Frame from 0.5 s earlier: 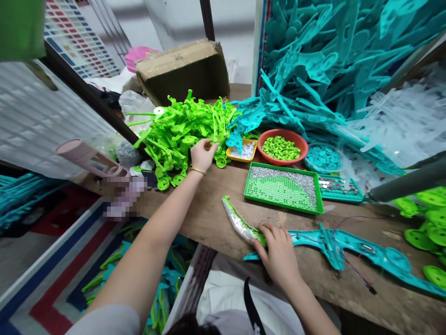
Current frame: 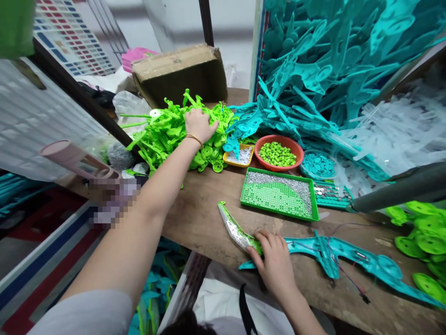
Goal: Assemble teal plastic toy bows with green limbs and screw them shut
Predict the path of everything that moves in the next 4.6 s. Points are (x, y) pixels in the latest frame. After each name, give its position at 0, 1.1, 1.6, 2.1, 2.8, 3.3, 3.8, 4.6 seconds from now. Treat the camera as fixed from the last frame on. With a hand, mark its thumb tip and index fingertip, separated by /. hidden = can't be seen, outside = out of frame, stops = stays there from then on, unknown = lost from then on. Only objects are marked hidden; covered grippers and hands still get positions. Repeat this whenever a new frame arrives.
teal bow body: (325, 252) (325, 252) (325, 252) (325, 252) (325, 252) (325, 252) (325, 252) (323, 243)
green limb cover: hidden hidden hidden hidden (238, 226) (238, 228) (236, 230) (224, 223)
left hand: (215, 123)/(209, 123) (178, 140)/(178, 135) unknown
right hand: (250, 245)/(254, 236) (250, 247)/(254, 236) (249, 247)/(253, 235) (247, 247)/(255, 221) (251, 251)/(251, 237) (250, 251)/(250, 238) (251, 254)/(251, 238) (235, 245)/(246, 244)

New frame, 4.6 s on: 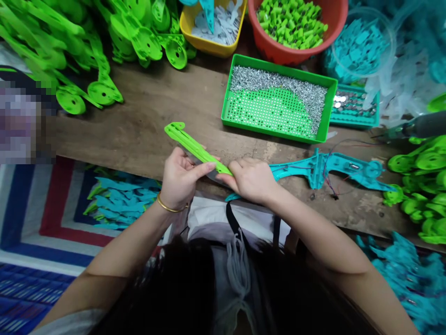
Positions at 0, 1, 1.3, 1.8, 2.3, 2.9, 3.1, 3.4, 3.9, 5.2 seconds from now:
teal bow body: (318, 167) (321, 169) (326, 170) (335, 177) (331, 172) (328, 158) (332, 160) (334, 163) (335, 161) (259, 170)
green limb half with clear blade: (206, 169) (195, 174) hidden hidden hidden hidden hidden hidden hidden (202, 195)
green limb cover: (199, 152) (191, 161) (189, 172) (189, 177) (190, 175) (187, 175) (190, 172) (173, 179) (193, 174) (208, 184)
thin wire with LED: (345, 141) hidden hidden hidden hidden hidden hidden hidden hidden (350, 173)
left hand: (219, 164)/(202, 150) (169, 132)/(176, 138) (225, 184)/(215, 171) (217, 187)/(216, 175) (220, 184)/(217, 175) (233, 183)/(230, 175) (220, 184)/(218, 167) (203, 182)/(198, 170) (204, 177)/(196, 146) (297, 176)/(297, 170)
right hand: (216, 176)/(231, 172) (208, 174)/(211, 164) (219, 184)/(222, 180) (220, 188)/(220, 178) (222, 179)/(224, 181) (230, 184)/(233, 178) (231, 184)/(235, 176) (204, 178)/(203, 174) (250, 181)/(248, 167) outside

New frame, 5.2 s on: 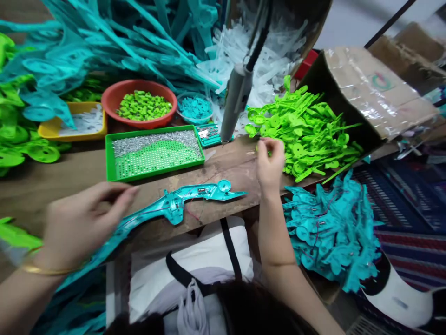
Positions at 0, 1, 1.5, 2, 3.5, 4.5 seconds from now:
thin wire with LED: (233, 167) (258, 219) (245, 217) (242, 216) (258, 215) (247, 218)
left hand: (157, 191)/(154, 188) (293, 113)/(293, 115) (276, 135)/(272, 133) (302, 148)/(300, 143) (312, 124)/(305, 125) (306, 147)/(302, 147)
right hand: (261, 146)/(258, 143) (268, 221)/(259, 221) (253, 219)/(245, 220) (253, 218)/(241, 220) (261, 217)/(252, 217) (253, 224)/(247, 221)

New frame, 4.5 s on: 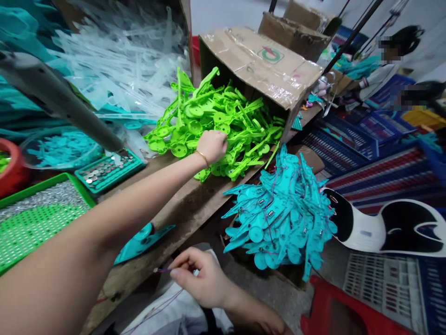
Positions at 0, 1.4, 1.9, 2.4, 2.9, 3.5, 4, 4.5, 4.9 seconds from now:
green limb half: (226, 140) (142, 212) (144, 220) (147, 217) (127, 223) (146, 223) (163, 199) (158, 205) (159, 204)
thin wire with LED: (163, 271) (162, 247) (160, 238) (159, 252) (135, 235) (151, 211) (163, 199) stops
left hand: (226, 143)/(225, 143) (140, 240)/(144, 216) (138, 249)/(144, 227) (137, 249)/(149, 229) (126, 241)/(145, 225) (147, 208)/(150, 208) (156, 211)/(164, 207) (150, 207)/(158, 206) (155, 211)/(162, 213)
right hand: (169, 277)/(168, 272) (164, 237)/(168, 233) (163, 238)/(167, 233) (163, 247)/(163, 244) (137, 238)/(143, 234) (152, 206)/(160, 200) (164, 194)/(167, 193) (161, 195)/(163, 193) (161, 193)/(167, 191)

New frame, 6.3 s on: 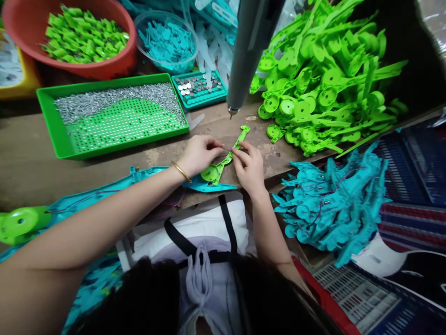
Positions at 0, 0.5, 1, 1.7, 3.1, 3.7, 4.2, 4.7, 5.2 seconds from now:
green limb half: (229, 156) (232, 158) (227, 159) (221, 155) (225, 158) (220, 161) stops
thin wire with LED: (227, 151) (233, 154) (228, 160) (224, 161) (225, 162) (217, 167) (214, 168) (213, 168) (202, 169)
left hand: (224, 151)/(224, 149) (231, 155)/(234, 156) (226, 162)/(229, 162) (220, 169)/(224, 168) (216, 172)/(217, 169) (210, 172)/(209, 174) (210, 180)/(203, 177) (207, 184)/(205, 183) (179, 178)/(188, 180)
right hand: (233, 156)/(228, 151) (238, 157)/(233, 154) (233, 162)/(231, 165) (228, 164)/(227, 167) (240, 162)/(235, 153) (223, 169)/(220, 169) (220, 169)/(220, 170) stops

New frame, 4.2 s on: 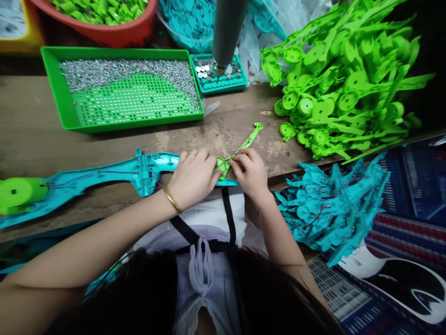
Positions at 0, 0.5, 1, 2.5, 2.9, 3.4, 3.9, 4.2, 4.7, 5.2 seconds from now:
green limb half: (236, 154) (234, 154) (236, 153) (202, 142) stops
thin wire with LED: (226, 159) (225, 159) (215, 160) (194, 166) (191, 163) (208, 150) stops
translucent plastic blade: hidden hidden hidden hidden hidden hidden (234, 22) (256, 16) (261, 132) (235, 146)
left hand: (219, 171)/(213, 167) (217, 175)/(214, 174) (190, 165)/(198, 168) (180, 161)/(191, 170) (177, 153)/(187, 165) (182, 176)/(175, 162) (182, 170)/(178, 163) (182, 170)/(178, 163) (190, 178)/(192, 159) (211, 181)/(207, 153)
right hand: (230, 161)/(230, 163) (229, 160)/(230, 164) (228, 159)/(231, 165) (197, 172)/(196, 173) (193, 165)/(192, 166) (205, 106)/(204, 103) (232, 24)/(233, 25) (246, 7)/outside (246, 138)/(252, 139) (233, 145)/(237, 148)

